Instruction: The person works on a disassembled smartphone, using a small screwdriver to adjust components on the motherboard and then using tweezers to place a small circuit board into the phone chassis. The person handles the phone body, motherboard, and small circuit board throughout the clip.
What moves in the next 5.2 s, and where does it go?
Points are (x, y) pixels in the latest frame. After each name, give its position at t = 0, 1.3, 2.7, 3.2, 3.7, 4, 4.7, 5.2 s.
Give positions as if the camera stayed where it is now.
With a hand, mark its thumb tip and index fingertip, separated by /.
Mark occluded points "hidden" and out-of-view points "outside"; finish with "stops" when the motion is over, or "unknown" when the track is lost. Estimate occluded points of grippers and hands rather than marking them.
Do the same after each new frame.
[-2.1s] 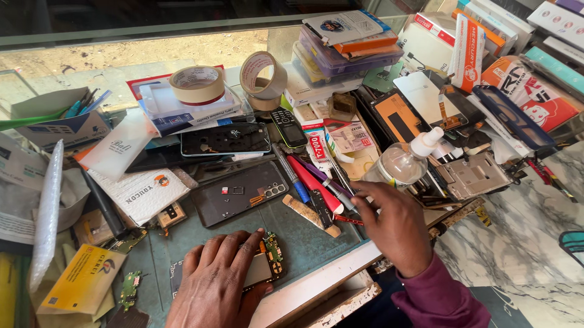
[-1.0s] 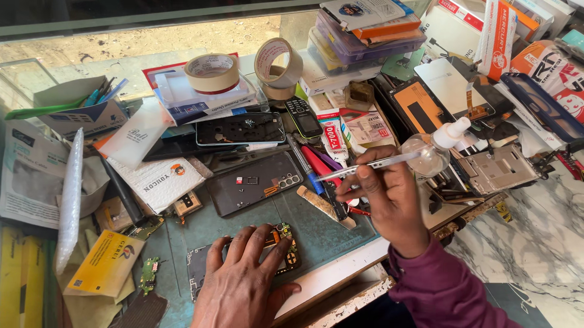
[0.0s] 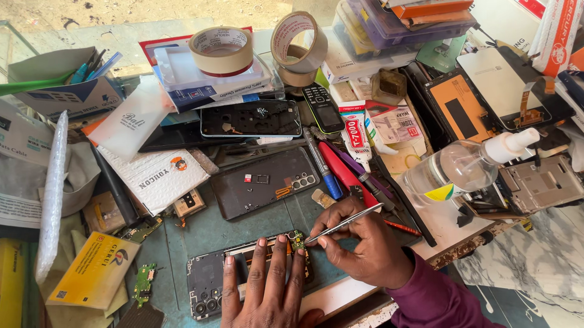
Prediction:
metal tweezers: (344, 223) (349, 213) (341, 211) (340, 211) (341, 213) (342, 213) (340, 208) (348, 202)
opened smartphone chassis: (248, 274) (261, 265) (257, 266) (256, 267) (255, 268) (256, 267) (259, 265) (268, 256)
left hand: (327, 308)/(295, 248) (323, 284)/(311, 254) (317, 282)/(309, 255) (306, 281)/(310, 253) (310, 289)/(309, 255) (304, 285)/(310, 255) (312, 280)/(315, 253) (310, 278)/(318, 248)
right hand: (325, 241)/(331, 223) (325, 230)/(327, 220) (318, 228)/(320, 221) (319, 226)/(320, 219) (321, 229)/(321, 221) (322, 230)/(321, 222) (320, 225)/(321, 218) (325, 216)/(325, 212)

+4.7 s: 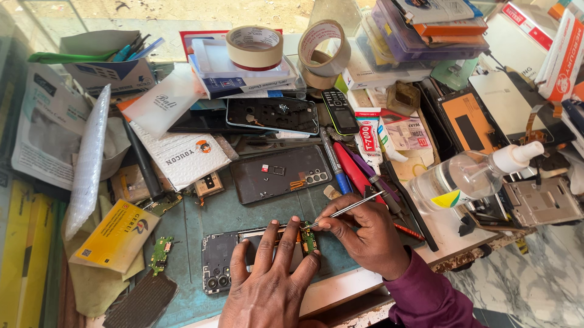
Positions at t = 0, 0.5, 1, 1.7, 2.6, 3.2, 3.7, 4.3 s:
opened smartphone chassis: (260, 258) (269, 251) (269, 251) (267, 251) stops
left hand: (311, 278)/(315, 252) (309, 276)/(318, 248) (313, 272)/(322, 246) (311, 275)/(320, 246) (310, 273)/(319, 246) (313, 274)/(320, 247) (307, 272)/(317, 245) (333, 298)/(320, 239)

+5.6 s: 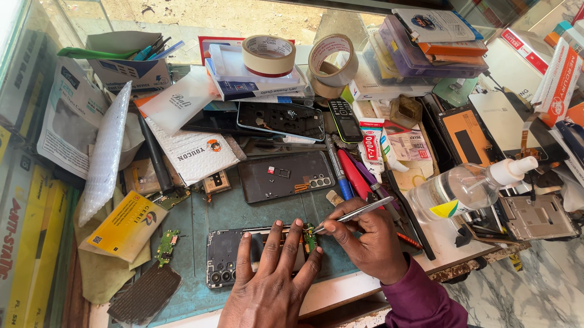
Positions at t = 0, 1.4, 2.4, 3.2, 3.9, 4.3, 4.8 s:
metal tweezers: (354, 214) (347, 199) (347, 204) (347, 207) (363, 196) (335, 225) (367, 195)
left hand: (311, 285)/(319, 246) (310, 280)/(322, 243) (311, 281)/(323, 245) (299, 280)/(303, 232) outside/(304, 232) outside/(307, 232) outside/(301, 234)
right hand: (329, 226)/(331, 222) (330, 222)/(326, 217) (328, 227)/(324, 220) (326, 231)/(324, 222) (346, 218)/(338, 220) (335, 234)/(330, 213) (359, 205)/(342, 207)

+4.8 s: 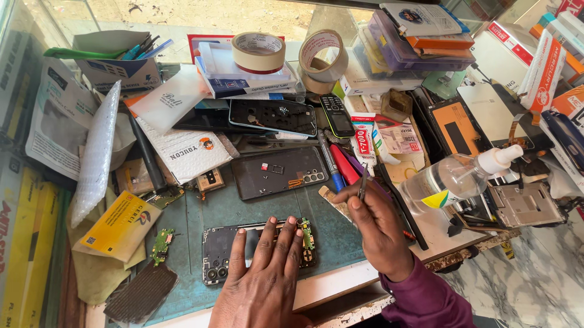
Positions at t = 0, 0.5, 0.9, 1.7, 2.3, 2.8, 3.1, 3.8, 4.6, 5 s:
metal tweezers: (361, 189) (356, 205) (350, 207) (347, 219) (345, 219) (344, 218) (344, 217) (337, 219) (327, 220) (326, 220)
opened smartphone chassis: (259, 251) (257, 252) (256, 256) (252, 258) (251, 258) (251, 258) (250, 258) (243, 259) (230, 265) (230, 265)
left hand: outside/(297, 230) (314, 314)/(306, 231) (296, 279)/(304, 233) (297, 280)/(300, 238) (290, 279)/(297, 238) (291, 281)/(301, 238) (288, 278)/(298, 237) (287, 273)/(290, 238) (263, 278)/(277, 251) (262, 279)/(276, 252)
right hand: (353, 199)/(337, 202) (332, 211)/(332, 200) (325, 220)/(323, 218) (317, 229)/(319, 223) (314, 230)/(317, 224) (314, 228)/(317, 223) (314, 227)/(316, 222) (310, 228)/(311, 222) (299, 231)/(302, 223) (298, 229)/(302, 221)

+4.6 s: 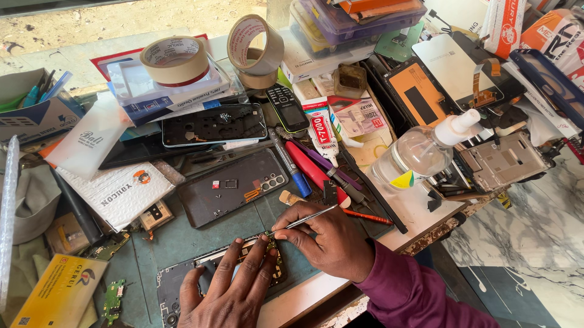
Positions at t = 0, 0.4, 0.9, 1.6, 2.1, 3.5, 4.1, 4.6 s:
metal tweezers: (306, 219) (305, 219) (307, 218) (310, 216) (307, 217) (310, 216) (321, 205) (330, 203)
left hand: (258, 286)/(268, 255) (258, 287)/(267, 256) (259, 285)/(271, 246) (259, 282)/(272, 245) (258, 283)/(273, 242) (264, 286)/(273, 243) (265, 284)/(275, 241) (268, 284)/(277, 241)
right hand: (278, 236)/(281, 226) (277, 235)/(280, 225) (279, 234)/(282, 225) (283, 230)/(283, 225) (279, 232)/(283, 225) (282, 231)/(287, 226) (301, 216)/(291, 218) (312, 212)/(297, 216)

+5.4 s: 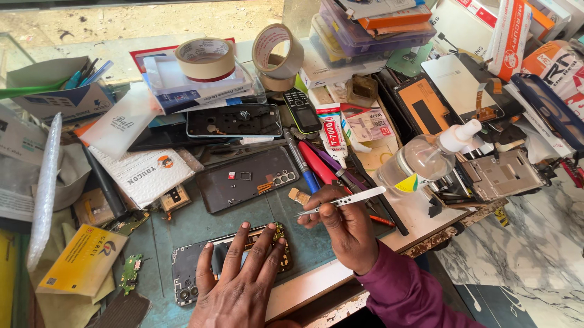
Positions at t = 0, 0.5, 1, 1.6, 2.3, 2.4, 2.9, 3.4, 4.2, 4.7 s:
metal tweezers: (342, 200) (353, 206) hidden hidden hidden hidden (313, 223) (312, 227) (327, 234) (328, 236)
opened smartphone chassis: (233, 264) (240, 261) (247, 258) (246, 258) (243, 259) (243, 257) (244, 258) (242, 256) (247, 268) (246, 275)
left hand: (305, 322)/(277, 238) (307, 322)/(283, 235) (312, 320)/(288, 236) (315, 322)/(288, 236) (303, 327)/(281, 238) (308, 325)/(285, 232) (307, 302)/(284, 225) (295, 276)/(260, 207) (296, 269)/(279, 235) (301, 259)/(282, 243)
right hand: (321, 205)/(307, 206) (335, 210)/(320, 215) (328, 232)/(294, 213) (323, 233)/(297, 218) (325, 235)/(293, 217) (327, 230)/(296, 208) (309, 229)/(303, 204) (299, 230)/(298, 209) (308, 245)/(304, 236) (311, 251)/(304, 243)

